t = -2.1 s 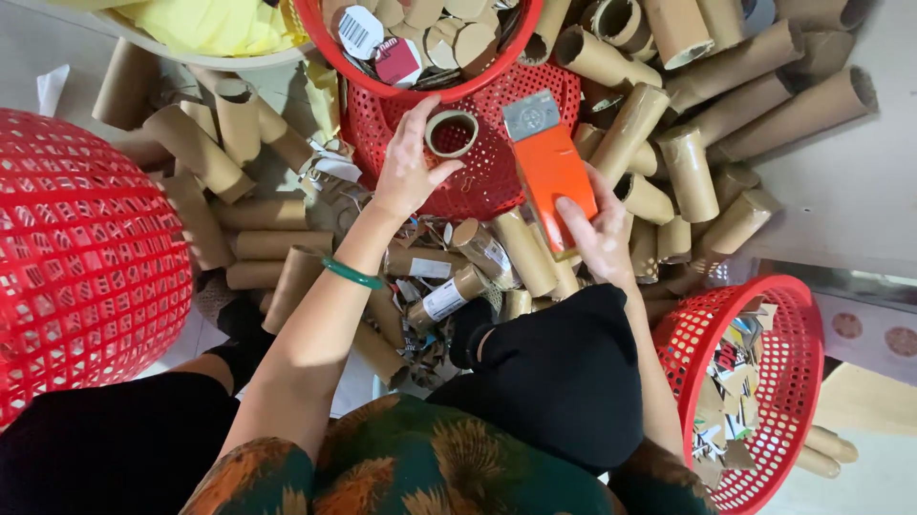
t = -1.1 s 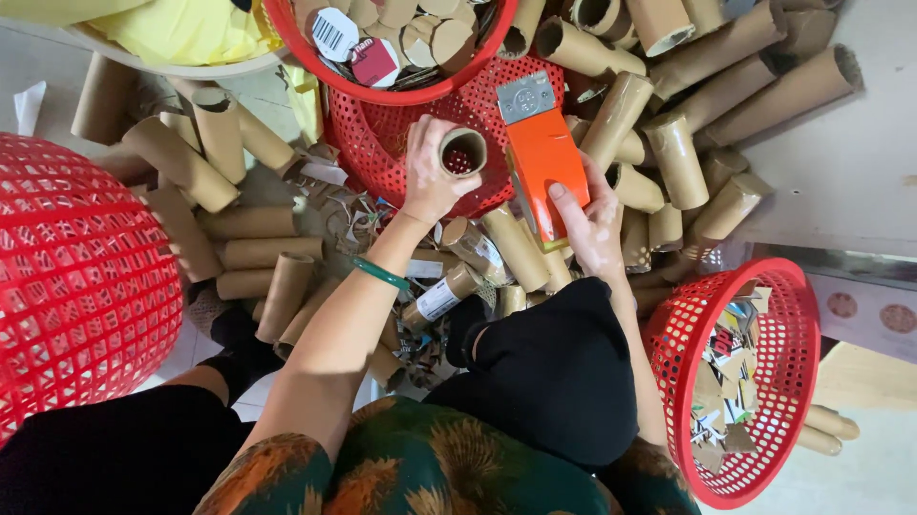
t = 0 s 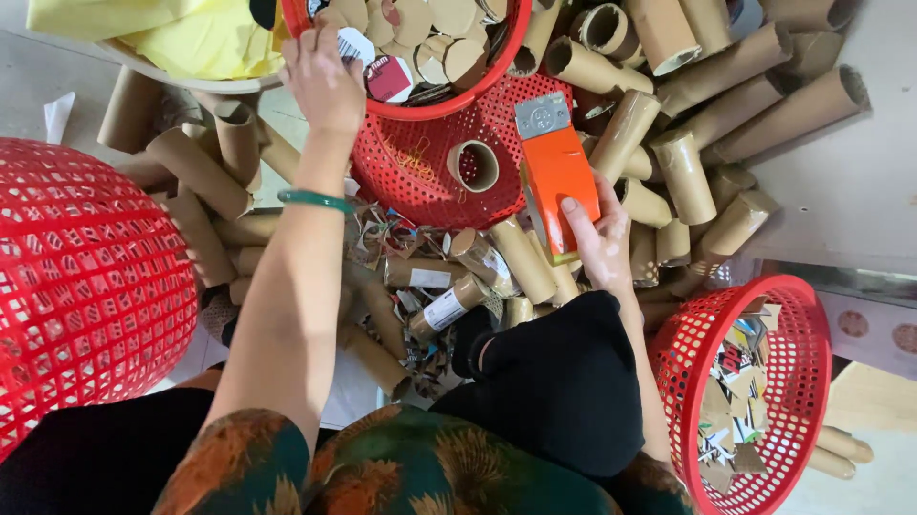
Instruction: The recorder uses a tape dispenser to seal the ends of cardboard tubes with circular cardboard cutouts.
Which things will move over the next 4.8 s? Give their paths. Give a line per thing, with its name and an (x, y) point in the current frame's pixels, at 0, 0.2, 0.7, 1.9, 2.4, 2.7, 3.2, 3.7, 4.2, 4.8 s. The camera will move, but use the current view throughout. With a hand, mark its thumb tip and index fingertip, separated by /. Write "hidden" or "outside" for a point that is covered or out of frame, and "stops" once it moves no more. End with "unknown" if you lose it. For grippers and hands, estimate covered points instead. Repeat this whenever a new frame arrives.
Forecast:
orange tape dispenser: (557, 176) (564, 172) (569, 177) (568, 180) (565, 182) (557, 200) (572, 219) (536, 186) (534, 196) (561, 197)
brown cardboard tube: (473, 166) (473, 166) (473, 166) (468, 163) (466, 161) (464, 157) (464, 157) (464, 157) (466, 162) (462, 149)
cardboard disc with barcode: (355, 49) (364, 55) (467, 143) (469, 153) (468, 150) (465, 147) (465, 147) (465, 147) (468, 154) (463, 142)
left hand: (358, 68)/(337, 31) (344, 42)/(343, 36) (445, 133)/(447, 123) (470, 185)/(453, 140) (466, 181)/(452, 130) (468, 173)/(450, 127) (416, 127)/(421, 131) (436, 143)/(432, 134) (489, 168)/(453, 128) (467, 180)/(449, 109)
right hand: (567, 201)/(579, 167) (573, 199)/(586, 167) (578, 204)/(590, 169) (577, 207)/(588, 173) (577, 210)/(585, 174) (581, 243)/(578, 191) (607, 257)/(589, 201) (545, 210)/(556, 167) (532, 235)/(550, 174) (576, 228)/(585, 180)

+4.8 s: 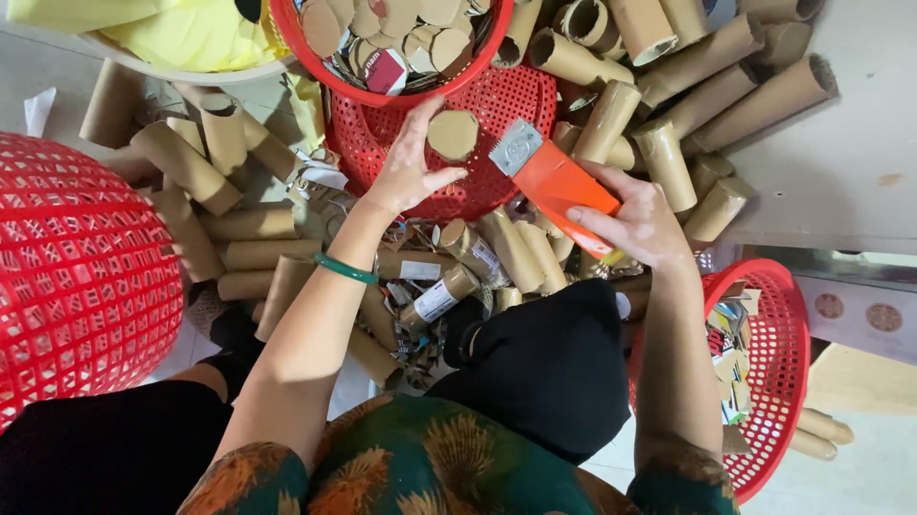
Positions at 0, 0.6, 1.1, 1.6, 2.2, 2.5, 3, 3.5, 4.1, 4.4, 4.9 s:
orange tape dispenser: (557, 185) (519, 208) (579, 150) (550, 172) (553, 201) (537, 202) (506, 222) (521, 196) (527, 200) (515, 184) (503, 164)
brown cardboard tube: (453, 142) (453, 142) (453, 142) (464, 149) (468, 154) (467, 154) (455, 161) (460, 154) (463, 167) (450, 156) (443, 138)
cardboard disc with barcode: (453, 133) (453, 133) (453, 133) (465, 142) (487, 124) (480, 136) (475, 138) (475, 132) (479, 142) (467, 129) (462, 114)
left hand: (463, 170)/(443, 98) (440, 163)/(451, 159) (415, 117)/(416, 114) (493, 158)/(457, 113) (502, 148)/(467, 91) (476, 144)/(455, 123) (455, 166)/(459, 167) (452, 118)/(450, 121) (467, 194)/(452, 145) (455, 186)/(432, 130) (439, 174)/(413, 135)
right hand: (572, 216)/(581, 167) (551, 240)/(536, 182) (586, 181)/(585, 122) (557, 193)/(558, 145) (555, 224)/(577, 184) (549, 231)/(560, 199) (525, 256)/(521, 213) (525, 204)/(536, 180) (527, 210)/(540, 189) (520, 196)/(538, 173) (514, 176)/(532, 150)

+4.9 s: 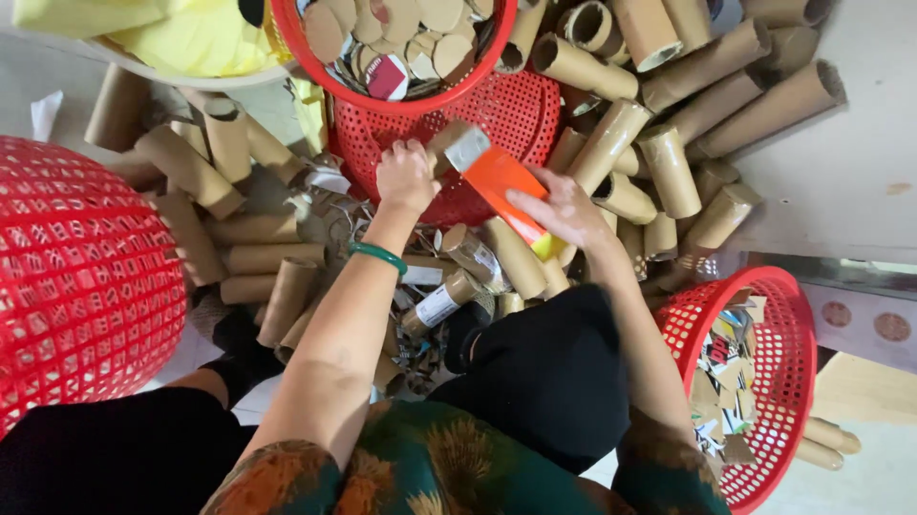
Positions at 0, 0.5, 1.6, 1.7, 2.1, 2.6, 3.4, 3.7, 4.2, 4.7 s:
orange tape dispenser: (500, 180) (573, 234) (607, 155) (616, 149) (595, 198) (608, 181) (597, 211) (595, 212) (573, 230) (543, 230)
brown cardboard tube: (440, 153) (459, 187) (455, 157) (456, 163) (474, 178) (467, 198) (430, 197) (546, 85) hidden hidden
cardboard disc with barcode: (458, 130) (491, 138) (433, 72) (441, 81) (460, 126) (467, 165) hidden hidden hidden hidden
left hand: (436, 188)/(410, 149) (466, 195)/(434, 162) (432, 142)/(474, 120) (430, 119)/(482, 114) (490, 161)/(480, 120) (502, 196)/(473, 138) (444, 186)/(408, 161) (515, 69)/(473, 62) (424, 97)/(432, 39) (352, 248)/(337, 243)
right hand: (510, 194)/(529, 166) (585, 260)/(596, 218) (613, 209)/(646, 134) (632, 205)/(663, 127) (614, 250)/(641, 172) (625, 224)/(647, 162) (599, 240)/(615, 183) (595, 244)/(610, 184) (579, 275)/(583, 214) (548, 264)/(564, 201)

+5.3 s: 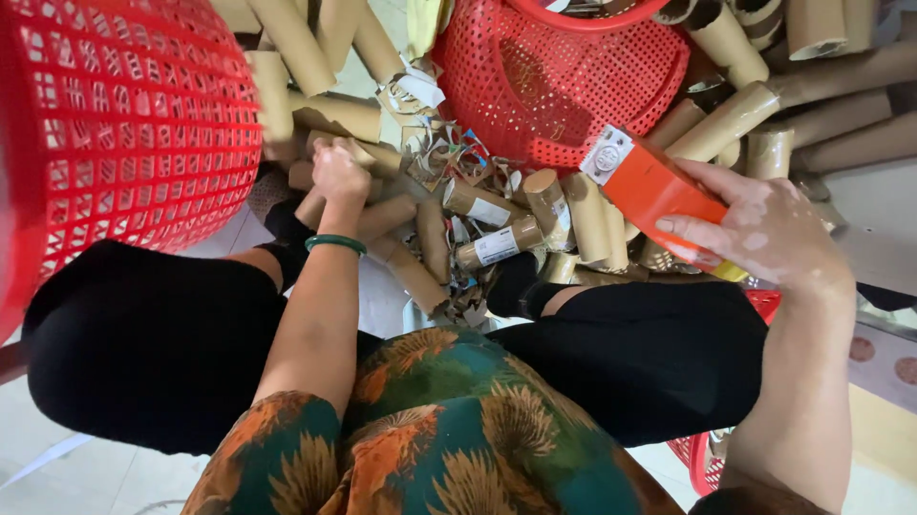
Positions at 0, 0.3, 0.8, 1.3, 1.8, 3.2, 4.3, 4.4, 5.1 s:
orange tape dispenser: (656, 192) (671, 177) (750, 181) (705, 180) (689, 187) (664, 207) (662, 210) (660, 208) (671, 194)
brown cardboard tube: (332, 175) (458, 79) (645, 66) (709, 32) (709, 32) (517, 78) (603, 60) stops
white cardboard disc: hidden hidden hidden hidden (556, 64) (538, 57) stops
brown cardboard disc: hidden hidden hidden hidden (484, 8) (476, 31) (607, 16) (610, 33) (626, 39)
left hand: (361, 167)/(345, 143) (458, 111)/(440, 55) (576, 103)/(578, 36) outside (458, 14)/(459, 6) (473, 62)/(475, 51) (579, 16)/outside (586, 18)/outside (616, 9)/outside
right hand: (658, 229)/(681, 160) (672, 219)/(703, 153) (752, 229)/(799, 164) (716, 222)/(745, 168) (691, 223)/(711, 181) (672, 240)/(689, 208) (663, 244)/(685, 208) (663, 243)/(685, 206) (683, 239)/(697, 192)

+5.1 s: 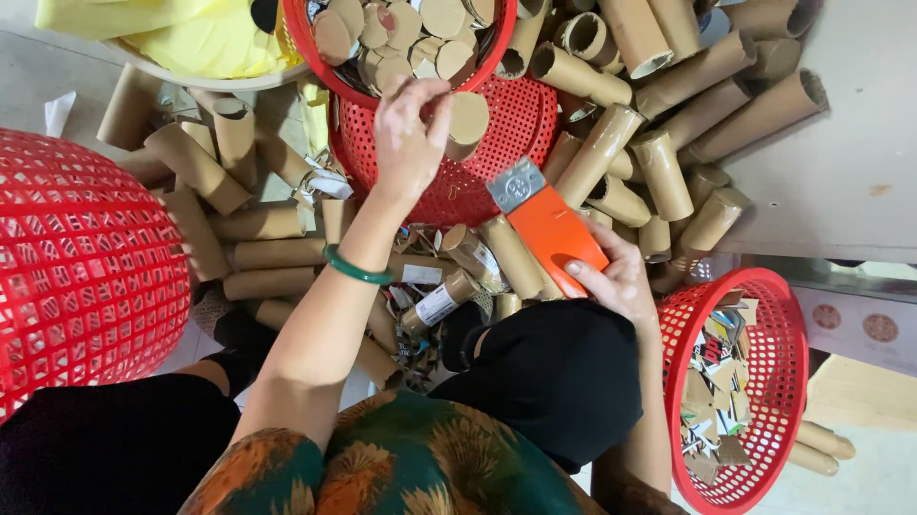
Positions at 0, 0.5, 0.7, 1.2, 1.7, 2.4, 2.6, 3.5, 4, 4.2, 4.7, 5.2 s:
orange tape dispenser: (549, 227) (549, 192) (588, 190) (536, 179) (530, 169) (551, 185) (563, 185) (603, 166) (541, 176) (553, 188) (539, 205) (552, 249)
brown cardboard tube: (464, 133) (464, 133) (464, 133) (460, 145) (462, 137) (469, 136) (469, 136) (469, 136) (462, 149) (493, 149) (489, 145) (492, 153)
brown cardboard disc: (467, 116) (467, 116) (467, 116) (465, 135) (463, 125) (474, 123) (474, 123) (474, 123) (464, 141) (492, 142) (489, 134) (503, 106)
left hand: (447, 98)/(441, 85) (447, 93)/(451, 97) (422, 79)/(423, 94) (445, 114)/(421, 114) (478, 146)/(450, 99) (473, 159)/(461, 88) (468, 164)/(452, 86) (419, 92)/(424, 99) (460, 135)/(444, 110) (510, 149)/(493, 119) (515, 148)/(485, 108) (503, 198)/(470, 155)
right hand: (567, 264)/(573, 219) (577, 239)/(577, 185) (608, 214)/(608, 169) (541, 200)/(555, 163) (514, 212)/(539, 153) (550, 208)/(571, 163) (575, 209)/(586, 169) (609, 196)/(620, 145) (544, 193)/(559, 150) (550, 204)/(563, 164) (524, 237)/(550, 186) (552, 277)/(575, 238)

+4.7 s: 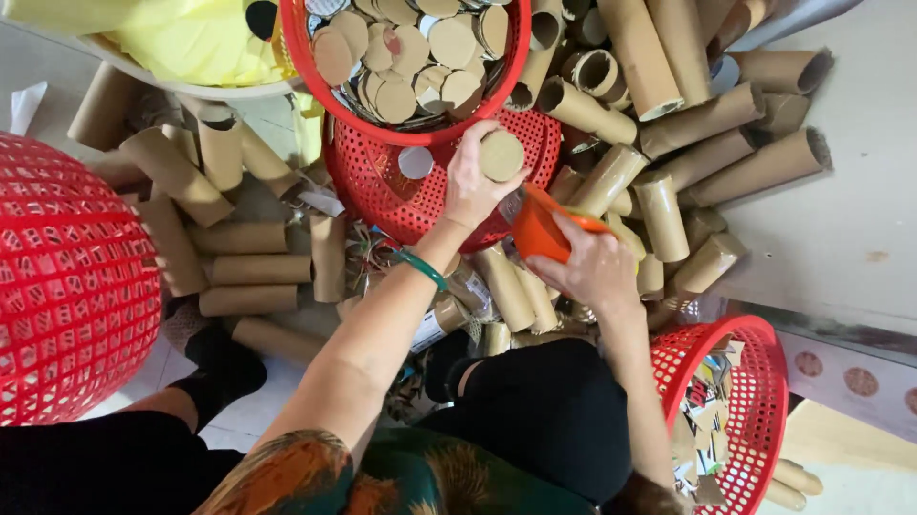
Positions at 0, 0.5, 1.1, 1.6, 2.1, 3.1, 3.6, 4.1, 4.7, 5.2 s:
orange tape dispenser: (546, 229) (556, 274) (548, 270) (516, 280) (521, 282) (533, 277) (528, 275) (527, 272) (531, 263) (510, 243)
brown cardboard tube: (497, 163) (497, 169) (782, 97) (685, 136) stops
white cardboard disc: (415, 162) (415, 162) (415, 162) (415, 162) (415, 162) (422, 161) (388, 163) (455, 156) stops
brown cardboard disc: (500, 154) (514, 126) hidden hidden hidden hidden hidden hidden hidden hidden
short brown cardboard tube: (328, 257) (328, 257) (328, 257) (349, 247) (323, 224) (461, 166) (461, 166) (453, 172) stops
left hand: (525, 170)/(498, 128) (508, 218)/(476, 172) (439, 180)/(409, 159) (356, 263)/(329, 247) (354, 242)/(308, 216) (436, 193)/(423, 158) (403, 178)/(376, 155) (468, 175)/(441, 135) (463, 180)/(428, 127) (436, 165)/(443, 168)
right hand: (530, 261)/(558, 211) (556, 303)/(579, 264) (550, 297)/(572, 261) (526, 312)/(522, 296) (531, 316)/(530, 288) (538, 303)/(553, 264) (533, 308)/(545, 268) (531, 304)/(549, 262) (545, 300)/(557, 254) (534, 284)/(533, 223)

